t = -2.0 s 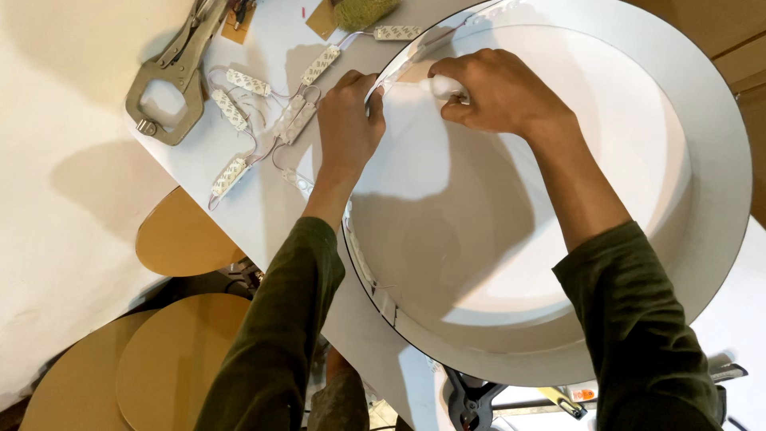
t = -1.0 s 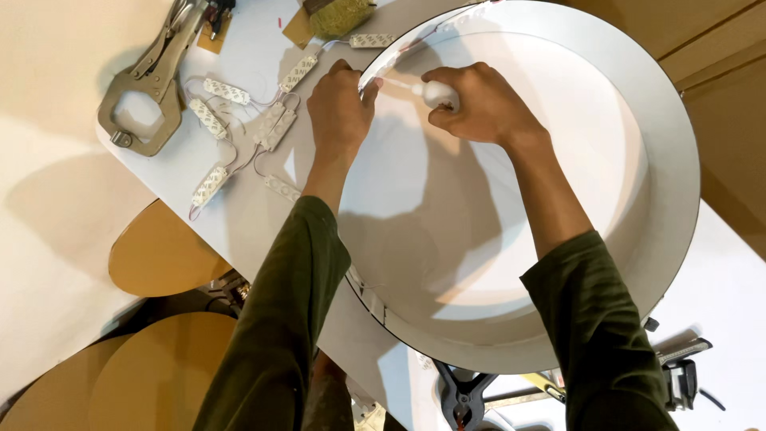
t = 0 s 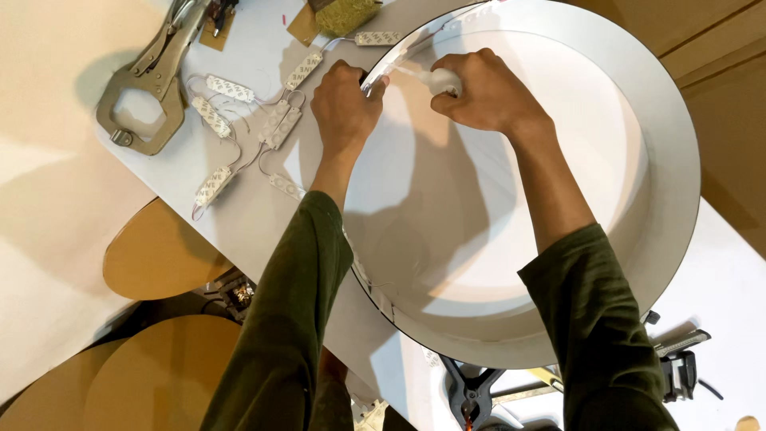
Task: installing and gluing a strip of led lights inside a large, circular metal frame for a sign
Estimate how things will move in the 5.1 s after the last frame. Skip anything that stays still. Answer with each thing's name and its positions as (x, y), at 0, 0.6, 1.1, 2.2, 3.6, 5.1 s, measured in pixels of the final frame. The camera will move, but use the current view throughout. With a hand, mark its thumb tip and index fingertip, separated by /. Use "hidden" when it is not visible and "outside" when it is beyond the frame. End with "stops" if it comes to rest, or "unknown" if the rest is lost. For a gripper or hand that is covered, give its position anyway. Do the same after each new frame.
large circular metal frame: (519, 183) (519, 183) (519, 183) (497, 195) (525, 230) (433, 198)
white glue bottle: (443, 81) (448, 77) (446, 80) outside outside hidden
string of white LED modules: (280, 122) (277, 122) (277, 123) (274, 186) (274, 186) (253, 82)
left hand: (382, 78)/(364, 90) (383, 78)/(365, 88) (383, 79)/(364, 89) (322, 211)/(295, 204) (338, 347)/(319, 311) (346, 265)/(368, 252)
right hand: (450, 101)/(438, 88) (454, 96)/(447, 86) (449, 101)/(445, 93) outside/(764, 398) (610, 425)/(610, 420) (372, 289)/(381, 268)

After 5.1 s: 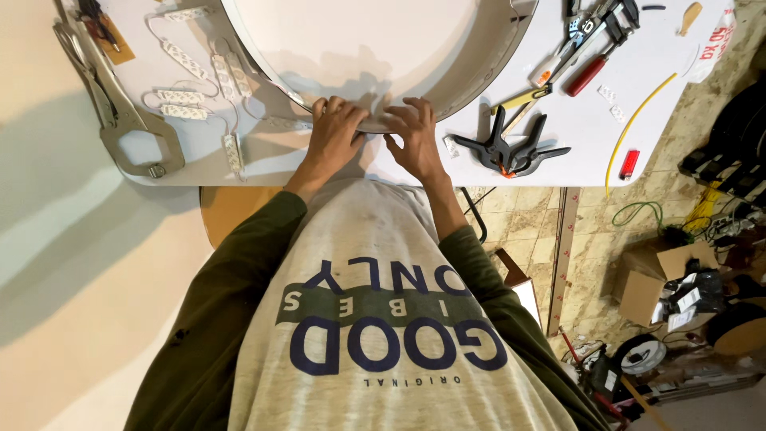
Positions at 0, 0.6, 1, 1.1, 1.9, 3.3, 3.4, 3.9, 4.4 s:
string of white LED modules: (227, 79) (232, 74) (230, 73) (230, 68) (243, 31) (242, 12) (242, 9) (240, 15) (241, 20)
left hand: (360, 135)/(365, 116) (363, 132)/(369, 109) (363, 134)/(369, 108) (363, 134)/(369, 107) (370, 126)/(372, 94) (375, 123)/(371, 93) (377, 124)/(373, 95) (389, 129)/(389, 112) (390, 129)/(392, 120)
right hand: (386, 136)/(381, 119) (398, 136)/(399, 112) (401, 130)/(401, 125) (401, 131)/(401, 120) (403, 126)/(404, 115) stops

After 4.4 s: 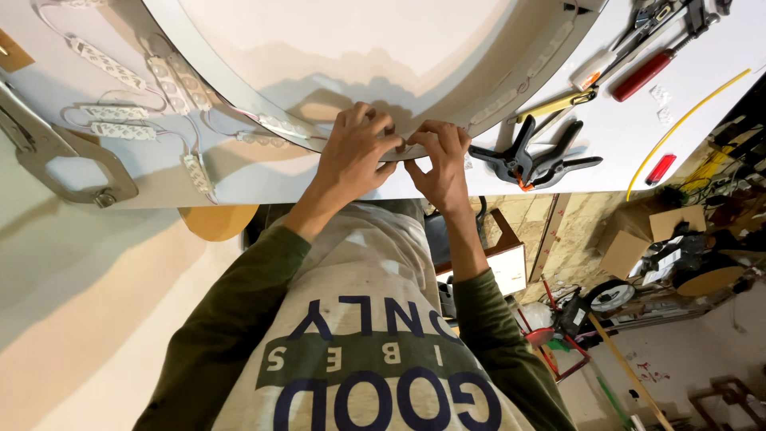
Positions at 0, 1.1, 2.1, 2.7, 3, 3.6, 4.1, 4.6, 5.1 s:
white glue bottle: hidden hidden outside (706, 42) (484, 107) (450, 106) (463, 101) (451, 119) (445, 111)
string of white LED modules: (177, 86) (181, 93) (226, 124) (197, 116) (194, 111) (181, 106) stops
left hand: (391, 162)/(394, 151) (394, 159)/(391, 148) (402, 161)/(408, 155) (400, 159)/(401, 159) (398, 155)/(396, 158) (374, 167)/(399, 146) (375, 168)/(391, 159) (379, 171)/(399, 158) (380, 174)/(398, 158)
right hand: (408, 150)/(411, 146) (405, 153)/(410, 152) outside (665, 56)/(690, 23) (488, 113)/(466, 105) (458, 110)/(435, 107) (474, 105)/(447, 101) (454, 128)/(437, 117) (458, 115)/(438, 103)

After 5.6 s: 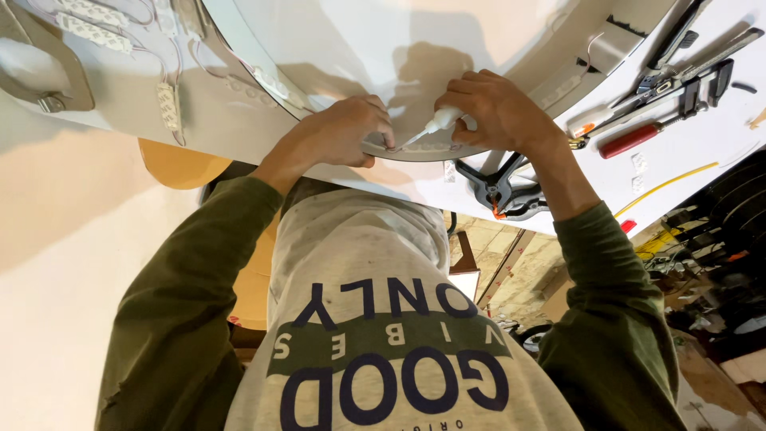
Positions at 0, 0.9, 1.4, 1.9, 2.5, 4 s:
white glue bottle: (445, 117) (440, 116) (437, 118) (432, 118) (495, 94) (554, 231)
left hand: (372, 167)/(388, 150) (369, 168)/(387, 153) (369, 168)/(388, 148) (368, 168)/(391, 141) (365, 164)/(395, 138) (351, 145)/(363, 141)
right hand: (458, 129)/(440, 110) (459, 117)/(433, 112) (455, 123)/(431, 112) (455, 115)/(444, 115) (504, 100)/(488, 83) (536, 227)/(558, 218)

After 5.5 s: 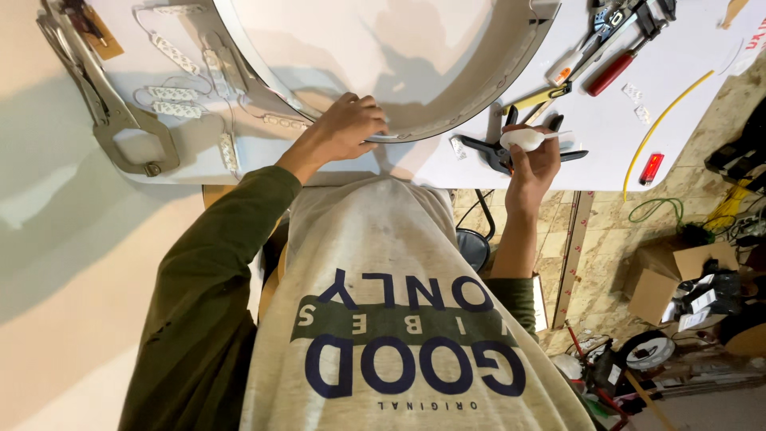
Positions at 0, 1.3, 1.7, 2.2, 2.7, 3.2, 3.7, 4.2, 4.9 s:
white glue bottle: (524, 139) (576, 103) (575, 97) (550, 99) (591, 87) (562, 46) stops
string of white LED modules: (220, 74) (226, 71) (231, 76) (231, 76) (231, 76) (231, 76) (261, 86) (271, 45) (269, 43)
left hand: (375, 145)/(381, 134) (316, 85)/(327, 84) (370, 154)/(366, 116) (386, 162)/(384, 135) (398, 153)/(392, 118) (316, 118)/(295, 108) (325, 82)/(330, 88) (350, 71)/(342, 65) (358, 77)/(347, 66)
right hand: (512, 145)/(527, 132) (563, 107)/(582, 108) (563, 100)/(578, 94) (534, 106)/(555, 91) (577, 86)/(599, 83) (569, 79)/(610, 63) (375, 121)/(367, 114) (459, 110)/(450, 101) (549, 101)/(545, 91)

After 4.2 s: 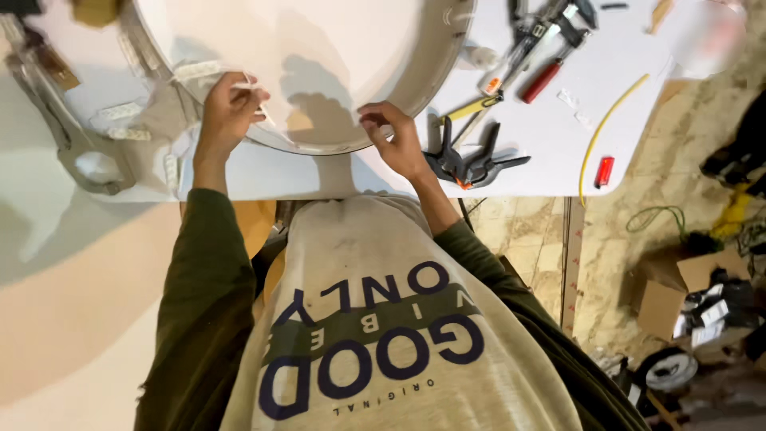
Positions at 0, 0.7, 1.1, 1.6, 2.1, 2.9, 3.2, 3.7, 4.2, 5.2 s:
yellow utility knife: (472, 108) (464, 111) (485, 108) (310, 129) (299, 127) (290, 136) (290, 135) (285, 134) (284, 136) (456, 110)
left hand: (262, 90)/(256, 85) (269, 95)/(263, 86) (253, 102)/(259, 91) (245, 106)/(250, 94) (244, 103)/(248, 93) (244, 103)/(247, 96) (243, 104)/(247, 97) (244, 104)/(248, 98) (243, 102)/(248, 94) (251, 97)/(255, 87)
right hand: (366, 121)/(358, 113) (477, 110)/(471, 101) (483, 128)/(479, 128) (323, 145)/(309, 145) (315, 140)/(316, 141) (308, 145)/(282, 126) (310, 145)/(284, 127) (312, 152)/(284, 123) (304, 141)/(277, 131) (455, 130)/(466, 100)

